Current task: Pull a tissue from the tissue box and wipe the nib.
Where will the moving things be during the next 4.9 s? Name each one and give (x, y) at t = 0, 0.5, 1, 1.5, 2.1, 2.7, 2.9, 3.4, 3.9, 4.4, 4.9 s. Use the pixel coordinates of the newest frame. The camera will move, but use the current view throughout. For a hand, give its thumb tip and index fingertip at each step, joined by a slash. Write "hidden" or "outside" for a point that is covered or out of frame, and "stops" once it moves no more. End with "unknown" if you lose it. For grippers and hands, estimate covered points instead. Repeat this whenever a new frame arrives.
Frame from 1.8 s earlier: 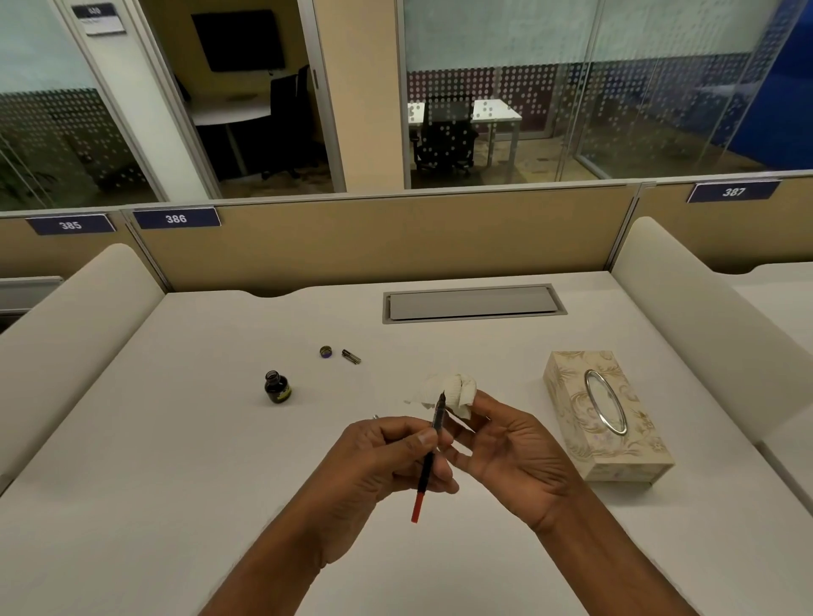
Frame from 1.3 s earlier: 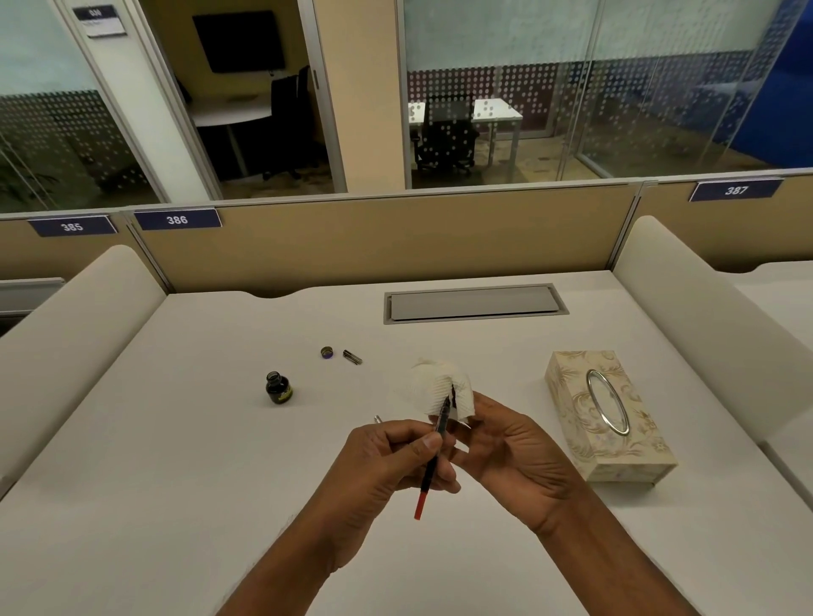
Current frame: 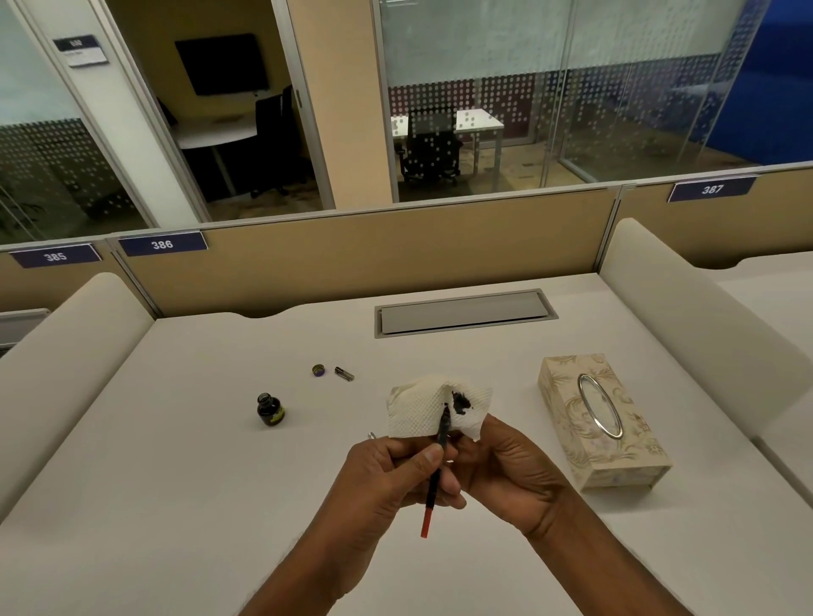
black pen nib section with red-tipped converter: (437, 469) (449, 481) (447, 484) (445, 482) (444, 470) (455, 470) (457, 474) (465, 474) (454, 473) (449, 476) (447, 482)
white ink-stained tissue: (436, 406) (449, 411) (451, 407) (449, 407) (451, 402) (455, 408) (457, 414) (459, 420) (451, 420) stops
left hand: (436, 445)/(455, 456) (456, 449)/(473, 467) (461, 460)/(475, 468) (456, 457)/(472, 468) (446, 446)/(470, 457) (457, 443)/(479, 456) (459, 445)/(482, 459) (466, 449)/(485, 462) (457, 447)/(472, 460) (453, 446)/(468, 460) (450, 452)/(464, 461)
right hand: (443, 417)/(418, 415) (455, 418)/(420, 396) (460, 407)/(427, 398) (461, 421)/(448, 447) (462, 434)/(446, 453) (469, 438)/(453, 455) (476, 442)/(455, 455) (475, 420)/(445, 424) (471, 414)/(445, 392) (465, 413)/(441, 397) (466, 419)/(441, 402)

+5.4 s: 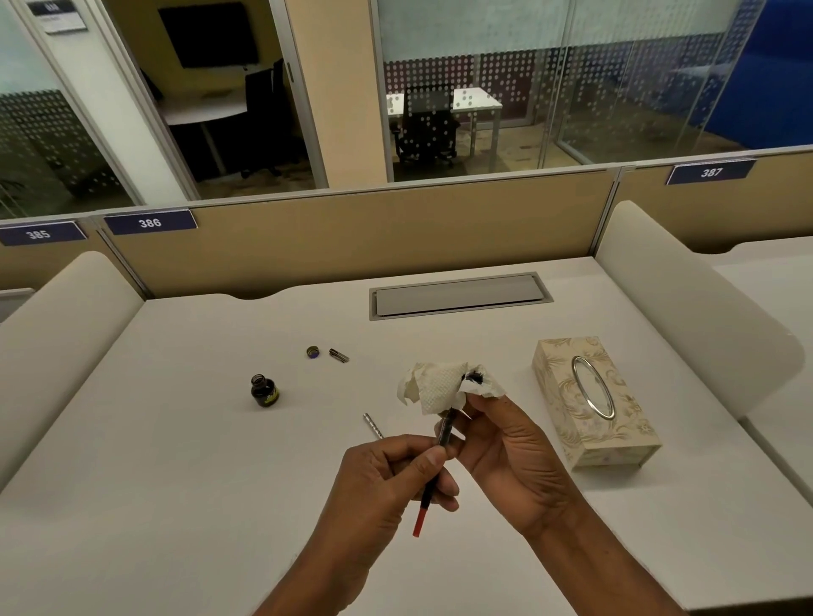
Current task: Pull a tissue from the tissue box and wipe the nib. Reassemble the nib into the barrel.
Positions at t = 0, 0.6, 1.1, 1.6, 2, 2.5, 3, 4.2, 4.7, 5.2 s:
black pen nib section with red-tipped converter: (436, 470) (422, 476) (329, 457) (286, 457) (286, 443) (338, 435) (351, 463) (296, 416) (290, 379) (307, 376)
white ink-stained tissue: (447, 385) (457, 408) (372, 450) (310, 461) (298, 459) (334, 450) (347, 482) (297, 428) (294, 393) (310, 389)
silvery patterned pen barrel: (375, 427) (375, 427) (375, 427) (375, 427) (375, 427) (375, 427) (375, 427) (361, 413) (317, 427) (323, 421)
left hand: (440, 444)/(456, 450) (422, 459)/(442, 456) (327, 444)/(346, 433) (286, 447)/(304, 439) (285, 433)/(309, 425) (334, 426)/(352, 416) (351, 451)/(366, 446) (297, 409)/(307, 403) (285, 370)/(305, 363) (300, 364)/(320, 357)
right hand: (466, 385)/(448, 365) (472, 415)/(467, 394) (384, 457)/(382, 434) (322, 460)/(312, 445) (321, 463)/(312, 451) (352, 443)/(343, 431) (372, 484)/(348, 471) (366, 423)/(367, 428) (321, 447)/(324, 444) (327, 441)/(329, 438)

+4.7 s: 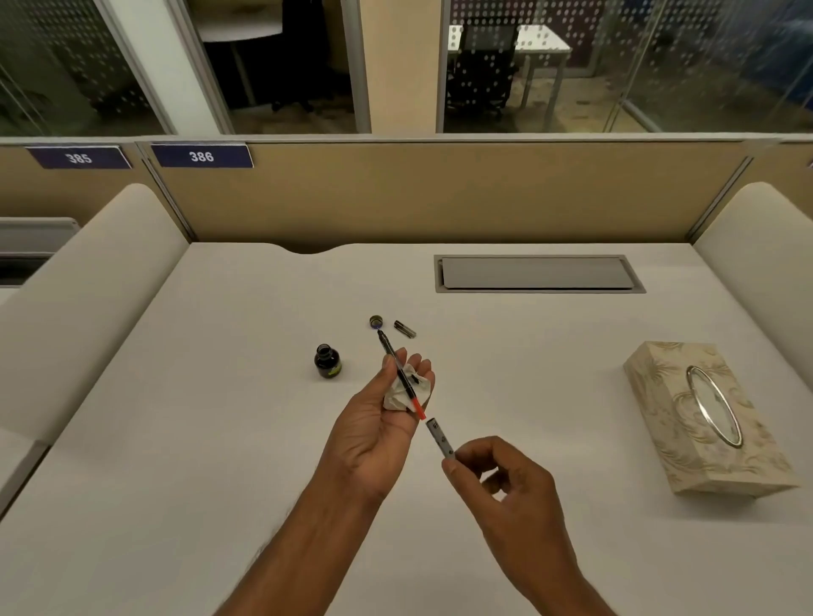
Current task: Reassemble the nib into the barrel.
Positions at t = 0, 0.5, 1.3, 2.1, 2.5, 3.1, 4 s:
black pen nib section with red-tipped converter: (401, 375) (427, 376) (420, 419) (411, 423) (410, 425) stops
white ink-stained tissue: (406, 392) (430, 392) (415, 451) (408, 450) (404, 455) (404, 452) (402, 458)
silvery patterned pen barrel: (442, 442) (459, 441) (453, 459) (434, 443) (452, 457) (425, 439) (449, 464)
left hand: (400, 366)/(415, 356) (422, 362)/(440, 354) (411, 418)/(426, 404) (407, 414)/(418, 400) (406, 420)/(419, 404) stops
right hand: (446, 467)/(453, 465) (463, 465)/(471, 466) (435, 456)/(438, 448) (439, 449)/(433, 448) (429, 444)/(435, 450) (432, 442)/(432, 464) (432, 454)/(436, 457)

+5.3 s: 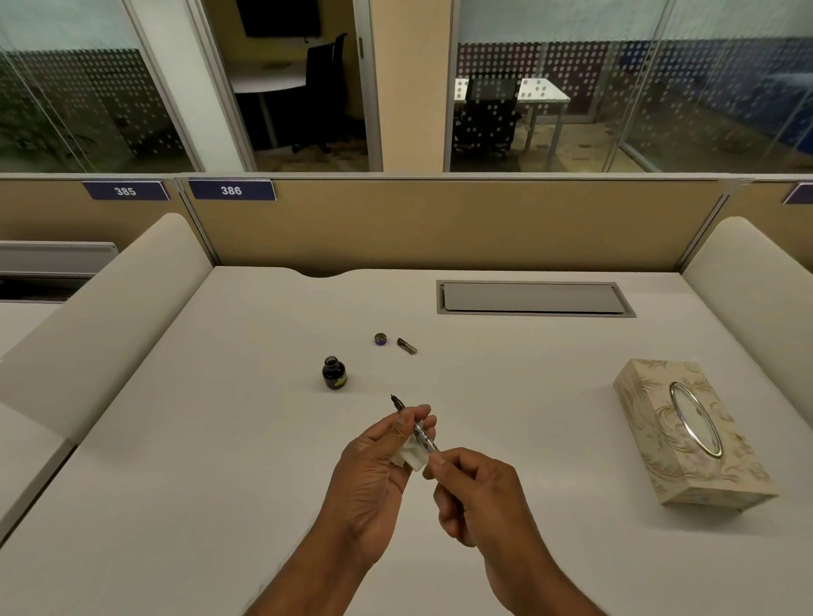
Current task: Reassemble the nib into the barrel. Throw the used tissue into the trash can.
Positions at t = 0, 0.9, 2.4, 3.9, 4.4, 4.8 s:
black pen nib section with red-tipped converter: (415, 428) (428, 438) (410, 408) (418, 420) stops
white ink-stained tissue: (412, 453) (425, 462) (393, 431) (370, 428) stops
silvery patterned pen barrel: (431, 448) (441, 454) (417, 436) (426, 438) stops
left hand: (413, 418)/(428, 410) (427, 429)/(442, 423) (395, 423)/(393, 400) (368, 434)/(368, 408) stops
right hand: (433, 455)/(424, 483) (445, 461)/(441, 484) (410, 424)/(408, 426) (423, 438)/(426, 436) (415, 431)/(429, 423) (413, 435)/(430, 423)

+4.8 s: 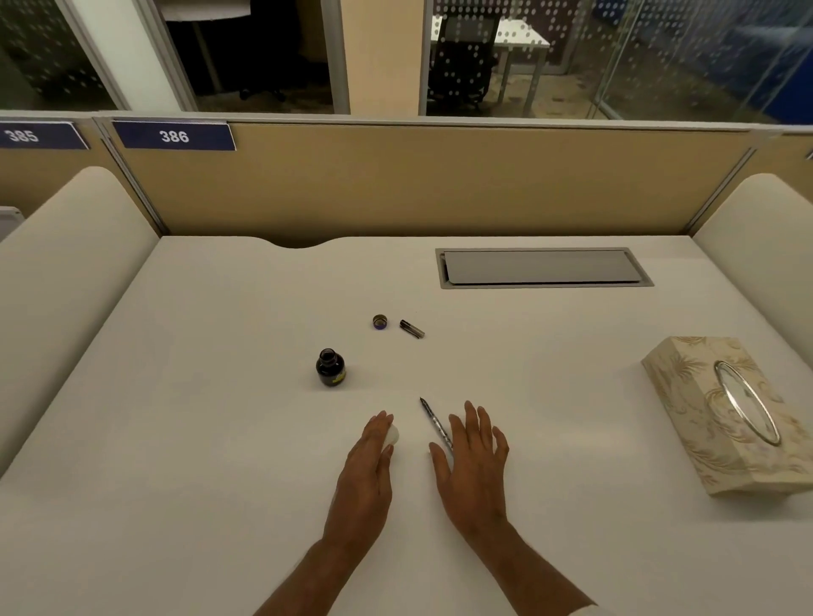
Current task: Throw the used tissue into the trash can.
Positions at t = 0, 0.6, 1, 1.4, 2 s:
white ink-stained tissue: (391, 436) (438, 473) outside outside outside
left hand: (387, 449)/(386, 414) (428, 465)/(430, 438) outside/(622, 611) outside outside
right hand: (439, 442)/(453, 423) (461, 468)/(461, 458) outside outside outside

